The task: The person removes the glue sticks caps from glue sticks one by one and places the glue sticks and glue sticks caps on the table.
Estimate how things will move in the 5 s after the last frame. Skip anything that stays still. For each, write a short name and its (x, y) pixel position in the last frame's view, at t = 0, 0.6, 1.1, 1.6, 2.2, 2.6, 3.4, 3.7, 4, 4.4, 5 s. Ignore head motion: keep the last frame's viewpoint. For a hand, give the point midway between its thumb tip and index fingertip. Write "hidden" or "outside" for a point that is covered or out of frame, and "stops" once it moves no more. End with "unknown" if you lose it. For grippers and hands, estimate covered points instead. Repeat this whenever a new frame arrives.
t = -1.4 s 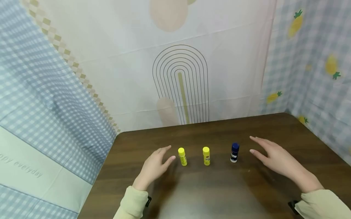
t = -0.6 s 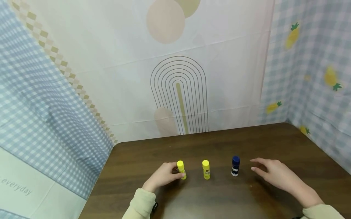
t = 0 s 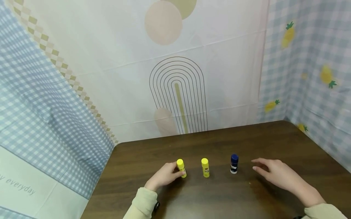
yellow glue stick: (182, 169) (172, 151) (169, 149) (171, 148) (185, 158) (196, 166) (199, 170) stops
yellow glue stick cap: (180, 162) (168, 144) (169, 141) (179, 144) (193, 156) (206, 164) (210, 170) stops
left hand: (186, 172) (177, 154) (172, 154) (173, 151) (183, 160) (194, 167) (197, 171) (195, 172) stops
right hand: (252, 165) (253, 167) (255, 167) (257, 167) (232, 161) (203, 167) (206, 170) (207, 170) (208, 171) (208, 170) (207, 173)

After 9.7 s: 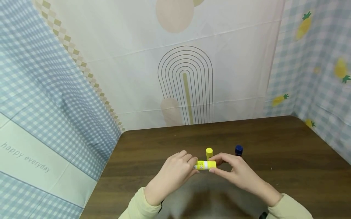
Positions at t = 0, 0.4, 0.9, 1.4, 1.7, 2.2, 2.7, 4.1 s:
yellow glue stick: (200, 165) (201, 166) (200, 167) (185, 165) (178, 164) (177, 166) (179, 166) (171, 165)
yellow glue stick cap: (212, 164) (213, 166) (219, 166) (271, 161) (289, 163) (277, 167) stops
left hand: (198, 168) (198, 169) (196, 169) (183, 167) (177, 167) (175, 168) (177, 169) (174, 169)
right hand: (211, 166) (212, 167) (218, 168) (268, 162) (284, 164) (275, 167) (274, 166) (282, 169)

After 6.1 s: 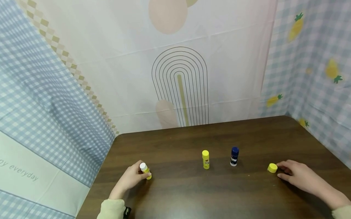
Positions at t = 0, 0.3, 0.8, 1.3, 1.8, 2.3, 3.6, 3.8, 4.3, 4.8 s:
yellow glue stick: (206, 160) (206, 160) (206, 160) (206, 160) (206, 160) (206, 161) (187, 145) (183, 149) (183, 153) (183, 156)
yellow glue stick cap: (205, 154) (205, 154) (205, 154) (205, 154) (205, 154) (205, 155) (188, 137) (185, 141) (192, 150) (192, 154)
left hand: (150, 172) (150, 172) (150, 157) (176, 152) (207, 160) (210, 165) (192, 149) (188, 153) (187, 157) (186, 160)
right hand: (277, 171) (277, 171) (277, 169) (277, 169) (278, 168) (278, 170) (279, 171) (279, 171) (279, 172) (281, 164)

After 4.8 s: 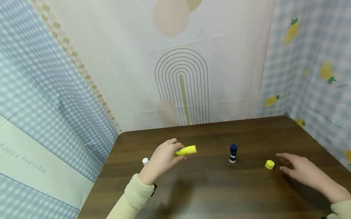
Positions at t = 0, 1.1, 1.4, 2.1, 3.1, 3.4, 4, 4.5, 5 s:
yellow glue stick: (184, 151) (201, 160) (203, 161) (203, 158) (201, 160) (202, 159) (202, 157) (202, 157) (199, 157)
yellow glue stick cap: (192, 150) (210, 159) (212, 161) (212, 159) (211, 160) (211, 160) (212, 156) (211, 157) (208, 157)
left hand: (187, 155) (202, 163) (204, 163) (201, 158) (202, 162) (201, 161) (201, 158) (201, 158) (198, 157)
right hand: (277, 160) (209, 161) (211, 163) (211, 162) (208, 164) (210, 163) (212, 158) (210, 159) (209, 160)

